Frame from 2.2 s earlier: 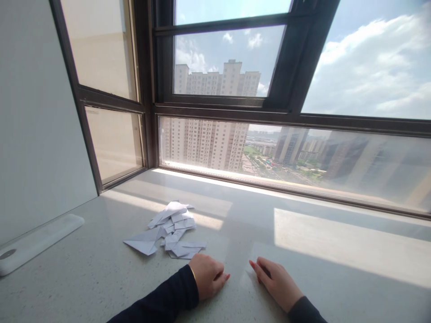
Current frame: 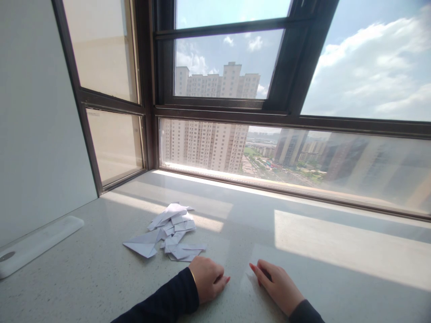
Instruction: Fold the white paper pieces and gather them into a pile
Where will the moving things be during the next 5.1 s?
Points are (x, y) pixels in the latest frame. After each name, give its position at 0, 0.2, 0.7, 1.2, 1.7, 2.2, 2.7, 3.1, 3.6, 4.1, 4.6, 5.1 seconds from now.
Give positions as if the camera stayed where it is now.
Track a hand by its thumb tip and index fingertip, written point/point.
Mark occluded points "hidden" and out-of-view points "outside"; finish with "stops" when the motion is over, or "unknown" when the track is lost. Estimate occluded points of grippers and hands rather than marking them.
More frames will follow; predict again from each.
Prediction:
white paper airplane: (142, 244) (142, 244) (142, 244) (142, 244) (142, 244) (142, 244) (142, 244) (182, 257) (186, 255) stops
white paper airplane: hidden hidden hidden hidden hidden hidden hidden (202, 223) (214, 227) (216, 227) (216, 218) (218, 222)
white paper airplane: hidden hidden hidden hidden hidden hidden hidden (227, 230) (233, 238) stops
folded white paper square: (182, 223) (182, 223) (182, 223) (182, 223) (182, 223) (182, 223) (182, 223) (232, 242) (243, 252) (243, 252) (243, 252) hidden
angular white origami piece: (185, 252) (185, 252) (185, 252) (185, 252) (185, 252) (185, 252) (185, 252) (231, 286) (253, 315) stops
left hand: (227, 279)/(216, 286) (227, 280)/(216, 286) (228, 280)/(216, 285) (227, 280)/(216, 286) (228, 279)/(216, 284) (229, 280)/(217, 284) (174, 221)/(172, 209) (220, 250)/(217, 233) (220, 251)/(222, 239) (211, 241)/(216, 233) (206, 227)/(211, 223) (216, 235)/(217, 227)
right hand: (251, 265)/(263, 283) (251, 265)/(263, 284) (251, 265)/(263, 283) (252, 266)/(263, 284) (251, 268)/(263, 283) (250, 269)/(263, 284) (250, 265)/(260, 284) (253, 260)/(260, 279) (252, 250)/(248, 242) (243, 251)/(239, 242) (252, 247)/(246, 244) (244, 256)/(235, 244)

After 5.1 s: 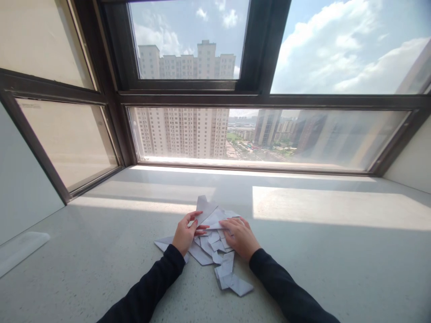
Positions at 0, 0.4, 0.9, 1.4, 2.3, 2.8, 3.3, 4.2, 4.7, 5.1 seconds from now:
white paper airplane: (165, 244) (165, 244) (165, 244) (165, 244) (165, 244) (165, 244) (165, 244) (175, 215) hidden hidden
white paper airplane: (201, 206) (201, 205) (217, 214) (216, 214) (206, 212) (208, 204) (223, 219) (229, 212) (210, 229) (214, 225)
white paper airplane: (217, 220) (230, 211) hidden hidden hidden hidden hidden hidden hidden hidden
left hand: (200, 218)/(201, 211) (198, 219)/(199, 211) (209, 225)/(212, 221) (211, 227)/(201, 207) (202, 231)/(208, 221) (205, 225)/(212, 220) (217, 233)/(221, 226) (184, 223)/(182, 220) (204, 220)/(222, 230) (215, 233)/(221, 230)
right hand: (227, 231)/(219, 223) (240, 219)/(233, 212) (237, 224)/(224, 217) (235, 220)/(239, 201) (229, 227)/(226, 218) (234, 218)/(232, 211) (230, 223)/(230, 225) (238, 217)/(238, 221) (222, 228)/(222, 229) (219, 231)/(222, 219)

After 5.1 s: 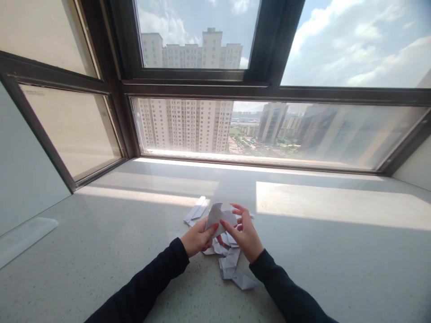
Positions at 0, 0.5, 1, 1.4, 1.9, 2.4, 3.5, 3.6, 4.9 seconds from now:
white paper airplane: (220, 218) (267, 200) (265, 205) (269, 207) stops
folded white paper square: (234, 221) (234, 221) (234, 221) (238, 213) (219, 223) (207, 216) (208, 216) (204, 210) (224, 227)
folded white paper square: hidden (240, 238) (240, 238) (240, 238) (240, 238) (241, 237) (242, 212) (234, 206) (226, 233)
small white origami piece: hidden (246, 213) (246, 213) (247, 197) hidden hidden hidden hidden (236, 199)
left hand: (219, 226)/(225, 223) (211, 220)/(214, 216) (213, 223)/(215, 231) (214, 222)/(215, 228) (216, 224)/(215, 224) (202, 212)/(197, 216) (201, 217)/(205, 203) (199, 214)/(200, 197) (219, 240)/(221, 211)
right hand: (223, 224)/(226, 213) (271, 202)/(274, 208) (267, 202)/(273, 206) (243, 214)/(247, 219) (239, 214)/(239, 206) (238, 235)/(244, 227) (253, 210)/(248, 206) (246, 217)/(241, 211) (234, 222)/(231, 222)

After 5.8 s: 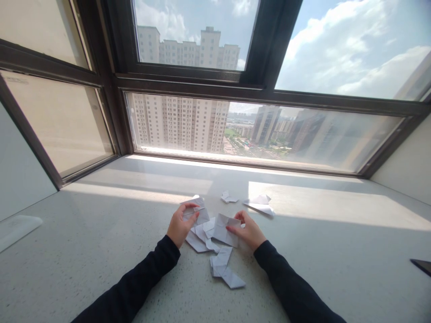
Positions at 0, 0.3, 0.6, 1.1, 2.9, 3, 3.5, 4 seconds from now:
folded white paper square: (227, 230) (227, 222) (218, 232) (217, 223) (262, 220) stops
left hand: (200, 213)/(198, 208) (207, 220)/(207, 215) (216, 231)/(218, 215) (214, 233)/(208, 203) (200, 223)/(192, 219) (201, 224)/(192, 219) (202, 222)/(196, 222) (206, 221)/(205, 218)
right hand: (227, 226)/(233, 221) (230, 219)/(231, 212) (219, 228)/(219, 215) (219, 226)/(222, 213) (263, 220)/(270, 217) (264, 220)/(272, 217) (218, 225)/(222, 215) (215, 228)/(212, 223)

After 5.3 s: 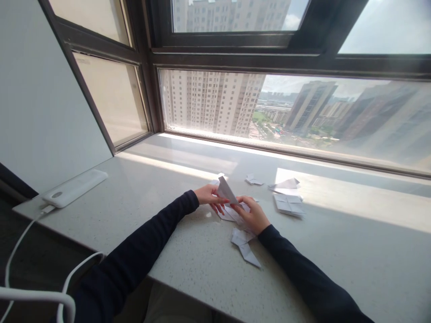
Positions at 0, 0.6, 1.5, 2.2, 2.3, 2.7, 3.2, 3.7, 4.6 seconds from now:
white paper boat: (227, 191) (227, 197) (231, 189) (233, 189) (233, 190) (233, 189) (234, 189) (238, 186) (224, 203)
white paper boat: (226, 215) (226, 215) (226, 215) (226, 215) (226, 215) (226, 215) (226, 215) (226, 215) (224, 206)
left hand: (229, 204)/(229, 203) (229, 202)/(229, 203) (230, 201)/(226, 203) (229, 196)/(228, 203) (229, 196)/(227, 202) (229, 195)/(228, 203) (228, 190)/(227, 201) (221, 196)/(218, 192) (218, 184)/(218, 193)
right hand: (232, 205)/(233, 207) (232, 209)/(233, 210) (238, 203)/(237, 206) (243, 199)/(240, 196) (243, 199)/(239, 196) (243, 199)/(240, 197) (244, 199)/(241, 196) (250, 196)/(247, 190) (240, 205)/(237, 201)

